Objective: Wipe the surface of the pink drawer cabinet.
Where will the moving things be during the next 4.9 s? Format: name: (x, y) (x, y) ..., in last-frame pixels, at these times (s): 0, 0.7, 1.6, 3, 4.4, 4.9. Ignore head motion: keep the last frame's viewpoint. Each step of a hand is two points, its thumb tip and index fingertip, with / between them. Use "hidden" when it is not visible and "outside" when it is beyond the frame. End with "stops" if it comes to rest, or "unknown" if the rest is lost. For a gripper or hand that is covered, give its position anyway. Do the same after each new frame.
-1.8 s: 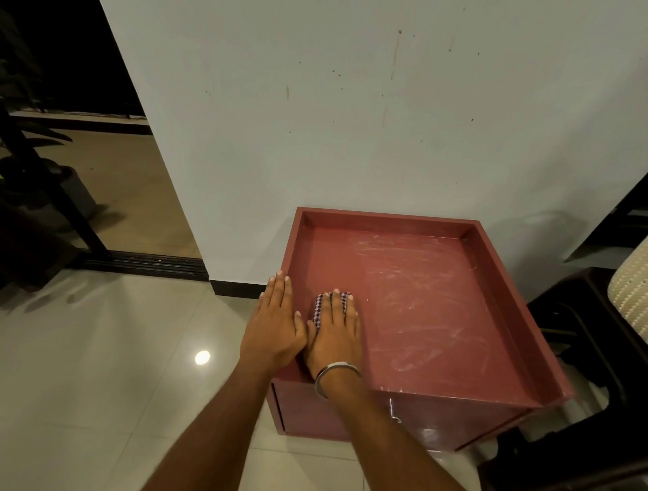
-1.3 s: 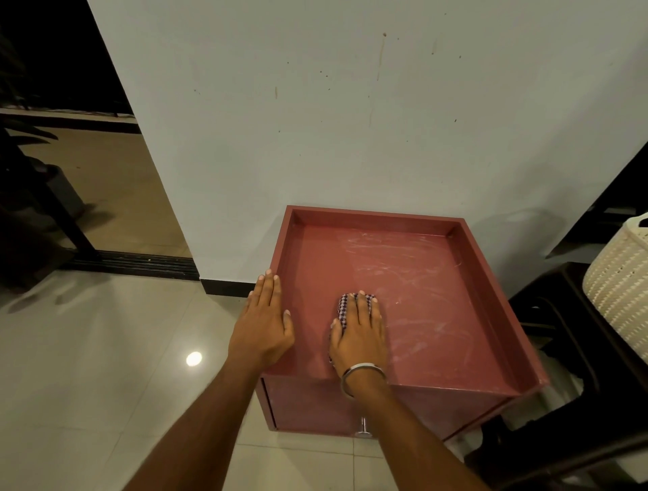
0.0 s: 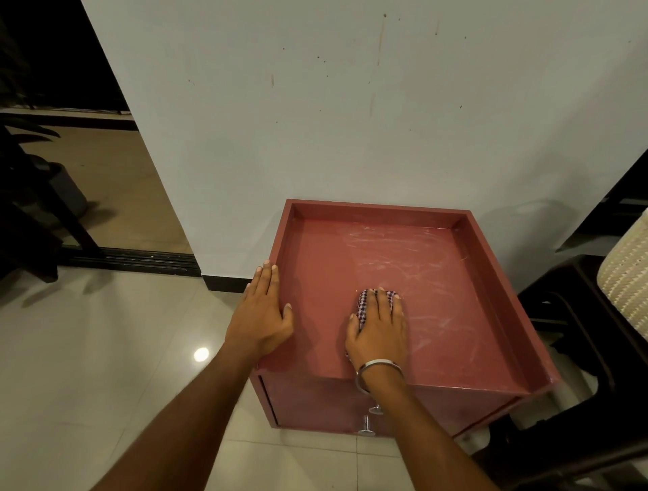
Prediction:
checkered cloth: (375, 312) (358, 292) (347, 278) (364, 253) (364, 236) (386, 238)
left hand: (288, 300)/(271, 261) (291, 287)/(274, 250) (291, 277)/(277, 243) (295, 262)/(282, 229) (298, 250)/(284, 219) (298, 247)/(284, 217)
right hand: (353, 314)/(369, 289) (341, 293)/(357, 269) (336, 277)/(351, 255) (350, 252)/(362, 235) (351, 233)/(357, 221) (373, 235)/(378, 224)

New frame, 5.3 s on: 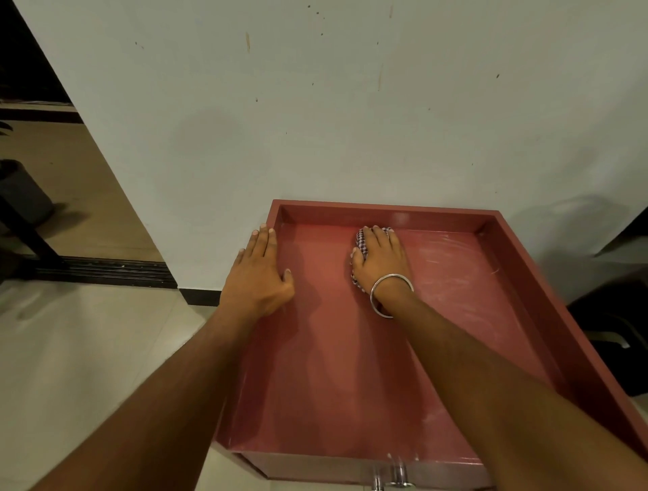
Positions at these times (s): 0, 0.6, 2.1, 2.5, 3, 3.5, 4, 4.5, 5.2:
checkered cloth: (375, 251) (381, 262) (399, 308) (424, 319) (455, 336) (448, 355) (420, 367) (473, 375) (514, 378)
left hand: (287, 267)/(269, 226) (287, 276)/(267, 234) (281, 317)/(261, 264) (281, 326)/(259, 270) (278, 341)/(257, 282) (278, 352)/(257, 291) (279, 361)/(259, 299) (337, 376)/(323, 319) (364, 380)/(340, 325)
right hand: (358, 249)/(367, 227) (365, 262)/(375, 240) (390, 311)/(395, 280) (401, 324)/(408, 292) (440, 339)/(446, 303) (437, 361)/(440, 319) (400, 382)/(408, 338) (447, 384)/(452, 339) (492, 385)/(498, 341)

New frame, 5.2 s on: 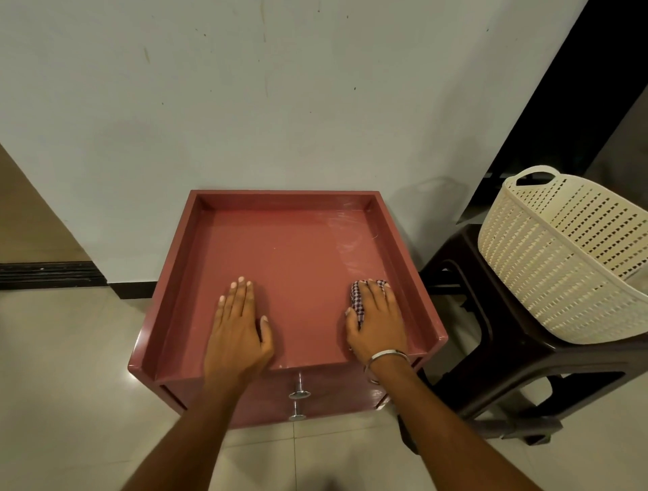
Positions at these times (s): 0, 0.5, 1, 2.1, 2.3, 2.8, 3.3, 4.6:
checkered cloth: (370, 304) (385, 304) (380, 300) (372, 275) (358, 271) (361, 264) (355, 259) (340, 238)
right hand: (352, 309)/(363, 282) (373, 307)/(377, 281) (359, 303)/(366, 280) (354, 277)/(360, 257) (344, 274)/(346, 255) (346, 268)/(348, 251) (338, 263)/(342, 246) (331, 241)/(332, 229)

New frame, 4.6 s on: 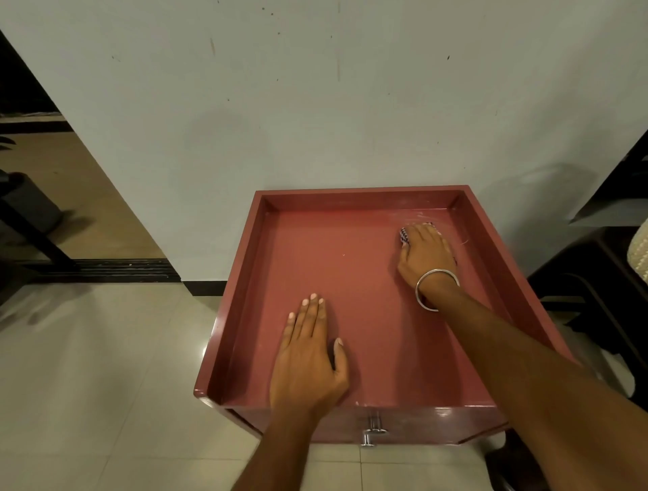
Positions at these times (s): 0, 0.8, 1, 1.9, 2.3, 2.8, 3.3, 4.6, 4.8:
checkered cloth: (421, 244) (414, 223) (393, 224) (438, 221) (444, 221) (440, 226) (434, 236) (468, 281) (455, 289)
right hand: (410, 247)/(410, 232) (398, 229)/(403, 212) (382, 231)/(384, 214) (421, 227)/(424, 217) (430, 227)/(433, 214) (428, 230)/(429, 216) (427, 243)/(426, 224) (457, 289)/(459, 263) (438, 298)/(442, 270)

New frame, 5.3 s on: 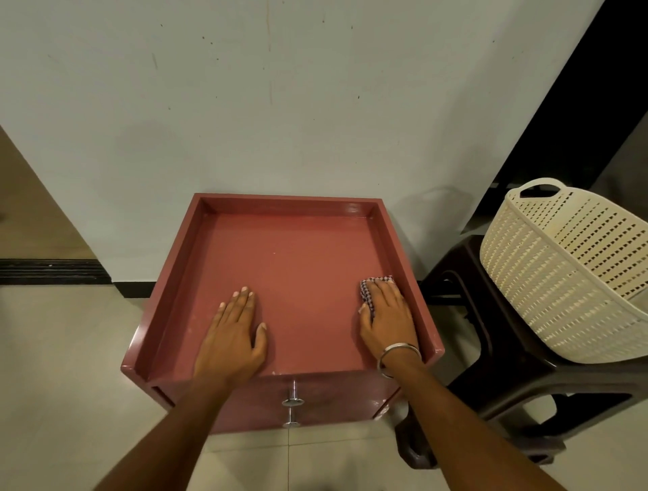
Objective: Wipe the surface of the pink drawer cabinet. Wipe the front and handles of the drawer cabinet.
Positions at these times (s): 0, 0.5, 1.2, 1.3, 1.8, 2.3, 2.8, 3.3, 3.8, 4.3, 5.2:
checkered cloth: (379, 300) (368, 317) (377, 327) (366, 330) (266, 354) (229, 365) (198, 394) (226, 464) (269, 470) (296, 467) (293, 426)
left hand: (262, 324)/(249, 290) (261, 328)/(247, 295) (254, 346)/(246, 313) (253, 347)/(245, 313) (228, 352)/(228, 321) (199, 367)/(199, 341) (181, 389)/(195, 368) (212, 423)/(227, 404) (256, 437)/(271, 417) (297, 456)/(286, 439) (288, 420)/(280, 413)
right hand: (365, 306)/(367, 282) (352, 326)/(360, 299) (361, 335)/(369, 307) (351, 339)/(359, 310) (238, 376)/(246, 340) (206, 412)/(201, 365) (183, 427)/(195, 370) (231, 456)/(240, 394) (279, 435)/(287, 407) (315, 443)/(319, 435) (308, 412)/(310, 403)

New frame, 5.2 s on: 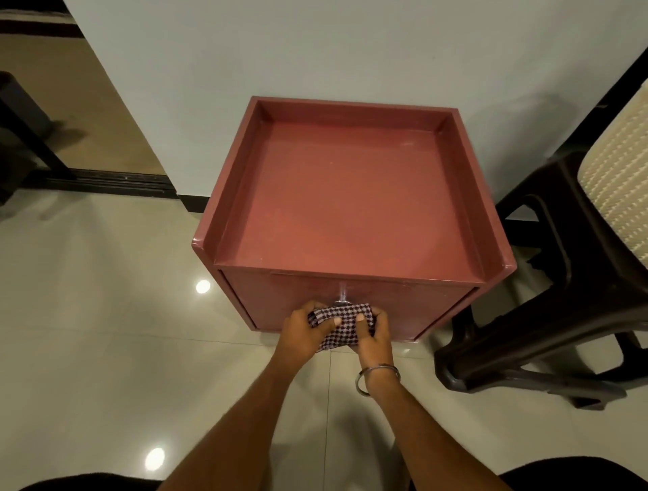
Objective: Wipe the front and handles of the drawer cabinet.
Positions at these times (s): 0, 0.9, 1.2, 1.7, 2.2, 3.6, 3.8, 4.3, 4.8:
left hand: (338, 319)/(329, 313) (335, 309)/(329, 307) (333, 310)/(325, 307) (330, 312)/(325, 307) (331, 307)/(324, 302) (328, 312)/(318, 307) (326, 317)/(317, 308) (321, 314)/(307, 304) (324, 311)/(316, 302)
right hand: (356, 315)/(359, 309) (351, 310)/(356, 307) (348, 311)/(354, 308) (349, 313)/(356, 307) (348, 306)/(355, 307) (344, 312)/(354, 310) (340, 310)/(352, 311) (336, 310)/(345, 311) (350, 309)/(356, 307)

